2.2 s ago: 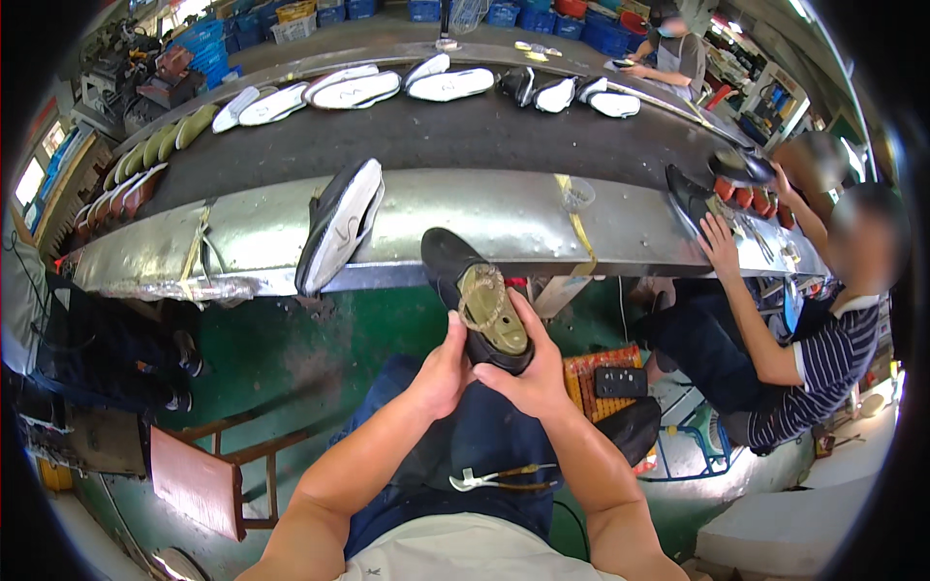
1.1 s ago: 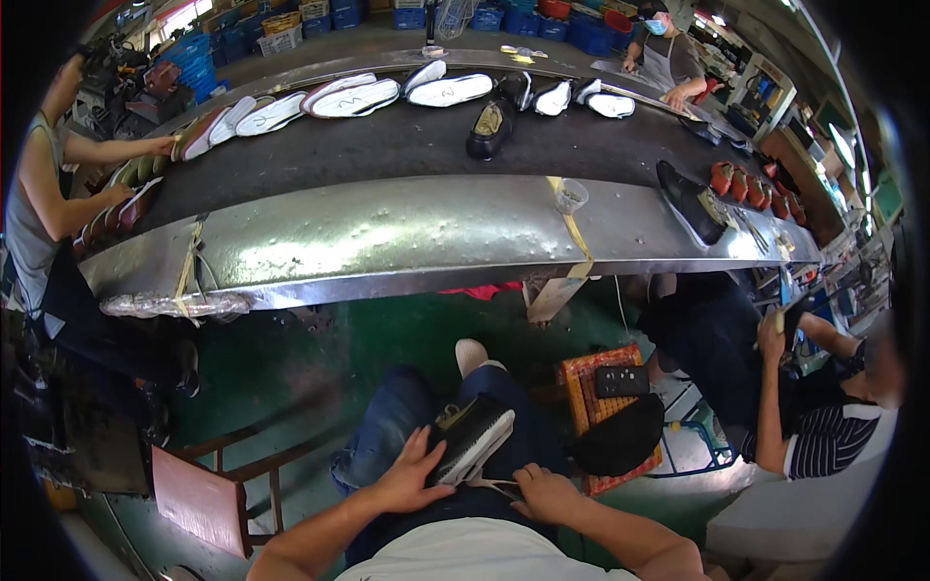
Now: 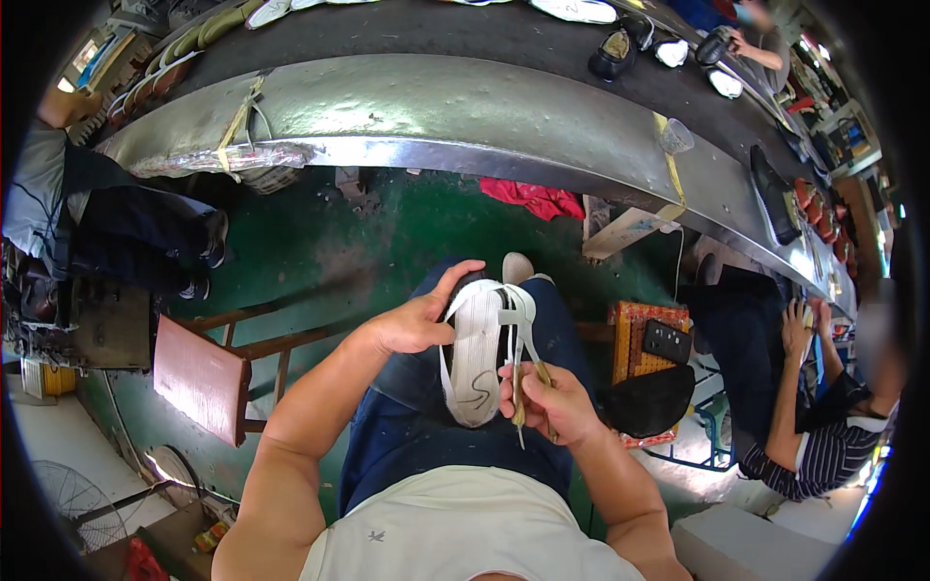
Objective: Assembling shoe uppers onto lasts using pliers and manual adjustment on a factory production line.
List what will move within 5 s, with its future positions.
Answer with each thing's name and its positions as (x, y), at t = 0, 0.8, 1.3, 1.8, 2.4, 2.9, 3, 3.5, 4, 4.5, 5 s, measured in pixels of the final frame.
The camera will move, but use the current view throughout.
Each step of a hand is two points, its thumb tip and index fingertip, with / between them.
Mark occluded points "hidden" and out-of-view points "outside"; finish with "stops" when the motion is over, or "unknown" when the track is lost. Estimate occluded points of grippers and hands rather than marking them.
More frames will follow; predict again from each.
black shoe with white sole marked 5: (474, 349) (500, 351) (495, 351) (487, 350) (486, 349) (504, 351) (514, 349) (535, 351) (534, 343) (531, 351) (518, 333)
lasting pliers: (520, 356) (545, 338) (543, 335) (525, 336) (526, 303) (544, 357) (557, 357) (560, 374) (483, 412) (549, 371) (513, 386)
left hand: (452, 339)/(483, 263) (486, 338)/(512, 270) (501, 310)/(498, 272) (488, 310)/(490, 275) (483, 309)/(486, 273) (474, 367)/(488, 321) (487, 372)/(495, 324) (509, 393)/(492, 333) (512, 405)/(500, 335) (501, 403)/(492, 338) (470, 323)/(486, 326)
right hand: (519, 382)/(503, 379) (547, 370)/(539, 365) (542, 373)/(531, 371) (527, 368)/(534, 353) (529, 335)/(533, 337) (523, 375)/(527, 368) (540, 372)/(545, 369) (570, 390)/(569, 356) (507, 428)/(497, 408) (569, 391)/(560, 358) (512, 412)/(519, 399)

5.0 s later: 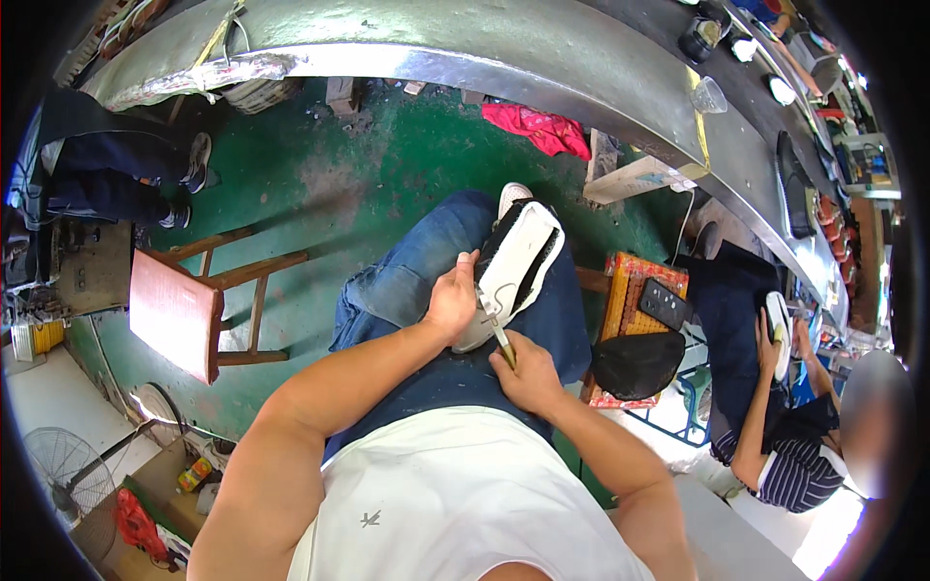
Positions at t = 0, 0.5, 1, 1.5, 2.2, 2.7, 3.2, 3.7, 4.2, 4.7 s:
black shoe with white sole marked 5: (510, 273) (513, 276) (510, 274) (511, 279) (501, 296) (502, 299) (495, 289) (501, 297) (496, 294) (508, 298)
lasting pliers: (500, 334) (540, 286) (545, 250) (548, 315) (551, 322) (542, 308) (522, 301) (558, 264) (537, 332) (531, 346)
left hand: (459, 257)/(476, 261) (494, 286)/(499, 252) (506, 304)/(515, 262) (478, 335)/(472, 261) (535, 224)/(532, 248) (491, 257)/(499, 257) (501, 257)/(492, 248) (523, 273)/(496, 251) (523, 275)/(494, 255) (512, 301)/(497, 253)
right hand: (496, 360)/(504, 346) (542, 312)/(552, 298) (543, 277)/(551, 280) (548, 326)/(540, 337) (546, 352)/(539, 349) (545, 330)/(552, 320) (510, 330)/(506, 332) (555, 292)/(555, 311) (542, 357)/(550, 358) (533, 371)/(539, 379)

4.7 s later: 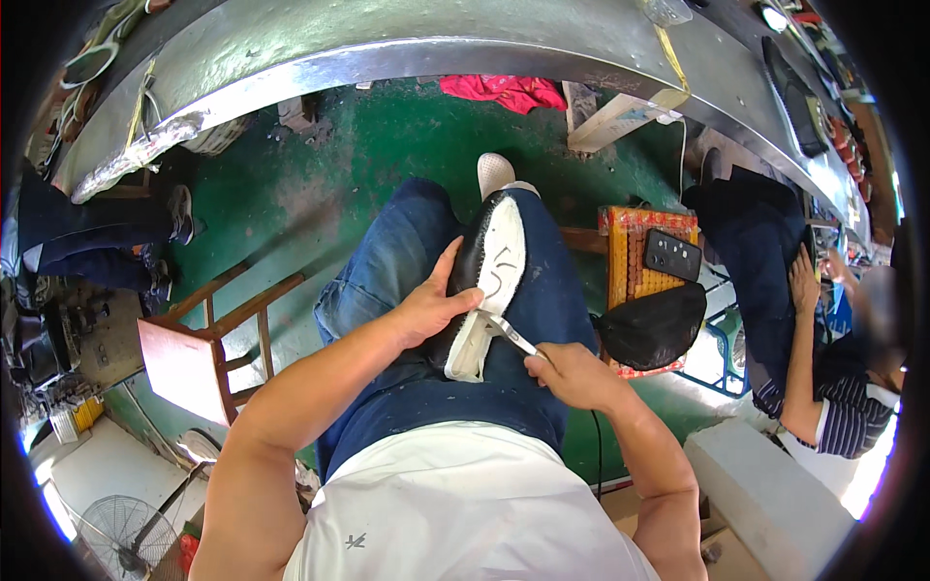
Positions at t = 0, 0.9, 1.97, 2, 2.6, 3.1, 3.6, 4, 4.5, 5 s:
black shoe with white sole marked 5: (487, 288) (479, 291) outside outside hidden outside outside stops
lasting pliers: (517, 340) (520, 319) (738, 70) (741, 66) (771, 24) (771, 24) (771, 24) (771, 24) (759, 49) (746, 70)
black shoe with white sole marked 2: hidden outside outside outside outside outside outside outside outside (270, 31)
black shoe with white sole: hidden hidden outside outside outside outside outside outside outside (177, 54)
left hand: (487, 293)/(466, 240) (468, 327)/(445, 272) outside outside outside outside outside outside unknown
right hand: (526, 365)/(537, 370) (532, 345)/(537, 354) (741, 87)/(754, 89) (743, 84)/(757, 84) unknown

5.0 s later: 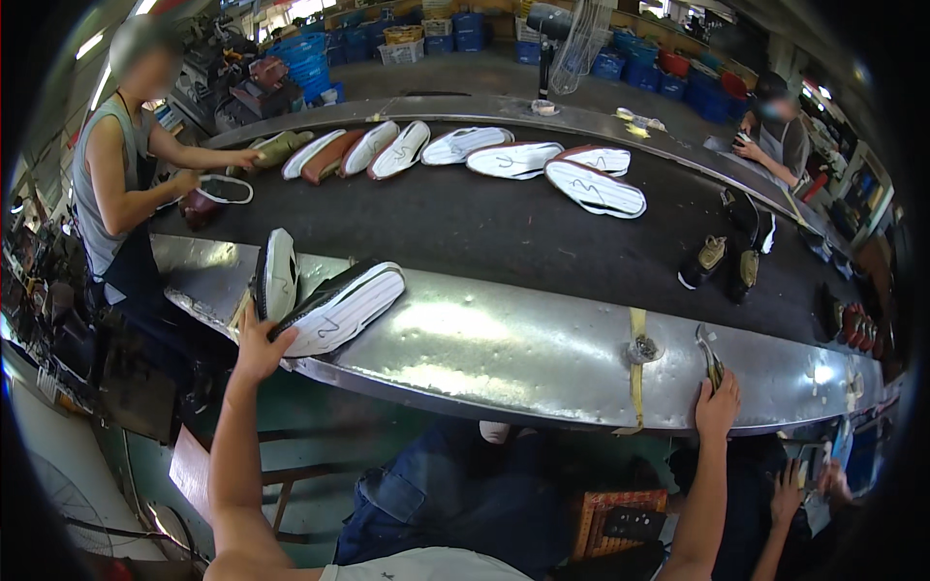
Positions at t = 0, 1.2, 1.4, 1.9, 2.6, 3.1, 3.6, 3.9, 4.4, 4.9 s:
lasting pliers: (711, 359) (705, 364) (707, 363) (667, 448) outside outside (404, 537) (407, 539) (395, 519) (440, 542)
black shoe with white sole marked 2: (341, 308) (339, 309) (339, 309) (341, 303) (395, 539) (407, 542) (407, 525) (414, 526) (412, 525) (432, 529)
brown shoe with white sole: (400, 150) (408, 160) (431, 198) (417, 342) stops
left hand: (293, 335)/(275, 319) (408, 160)/(402, 170) (404, 235)/(384, 232) (366, 276)/(351, 231) (395, 537)/(398, 488) (398, 524)/(409, 491) (395, 502)/(409, 479) (407, 498)/(416, 475) (390, 507)/(410, 469) (389, 537)/(405, 498)
right hand: (709, 385)/(728, 372) (709, 397)/(726, 385) (709, 388)/(727, 378) (649, 470)/(659, 456) outside outside/(423, 580) (429, 552)/(441, 537) (433, 556)/(452, 546) (424, 539)/(440, 536) (442, 549)/(450, 540)

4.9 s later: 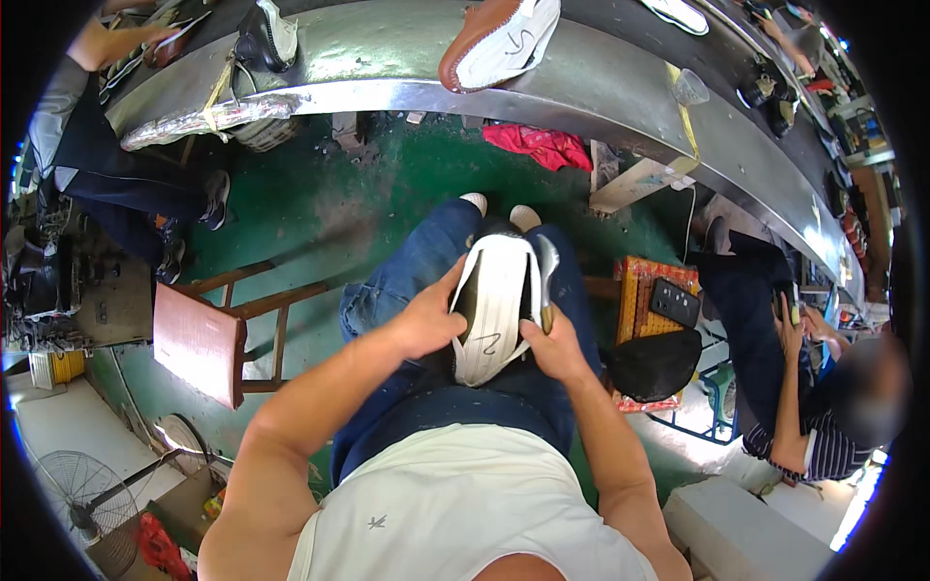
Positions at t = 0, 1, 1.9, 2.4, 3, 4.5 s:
lasting pliers: (545, 290) (520, 342) (559, 291) (550, 275) (597, 332) (536, 325)
black shoe with white sole marked 2: (494, 305) (514, 292) (521, 294) (522, 301) (516, 267) (510, 311)
left hand: (456, 318)/(464, 263) (475, 283)/(478, 278) (510, 306)/(523, 273) (513, 317)/(515, 280) (482, 308)/(495, 218) (517, 286)/(512, 270)
right hand: (519, 322)/(523, 312) (520, 365)/(530, 356) (572, 311)/(580, 311) (559, 297)/(564, 302) (587, 350)/(579, 350) (527, 348)/(523, 357)

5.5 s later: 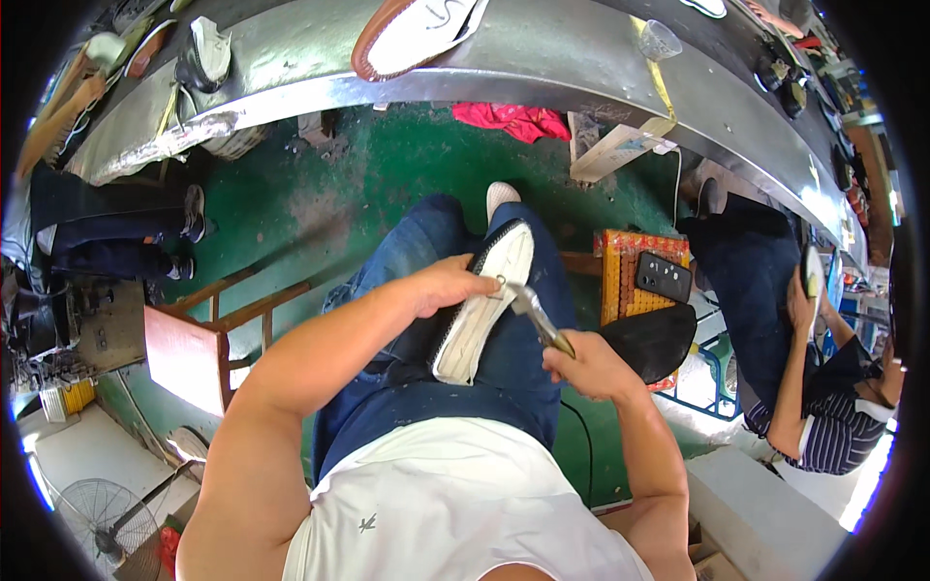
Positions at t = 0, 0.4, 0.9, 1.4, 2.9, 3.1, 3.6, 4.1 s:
lasting pliers: (542, 322) (498, 342) (496, 363) (510, 382) hidden hidden (509, 359) (509, 359)
black shoe with white sole marked 2: (484, 302) (486, 305) (489, 303) (498, 305) (435, 310) (423, 304) (337, 195) outside
left hand: (502, 287)/(498, 278) (501, 289)/(496, 279) (489, 306)/(484, 266) (469, 344)/(460, 288) (395, 263)/(463, 271) (381, 263)/(450, 267) (280, 199)/(372, 173) outside
right hand: (544, 351)/(550, 360) (516, 369)/(523, 348) (507, 390)/(517, 379) (525, 404)/(520, 409) (445, 396)/(453, 360) (440, 385)/(441, 364) (447, 358)/(456, 313) (533, 315)/(546, 285)

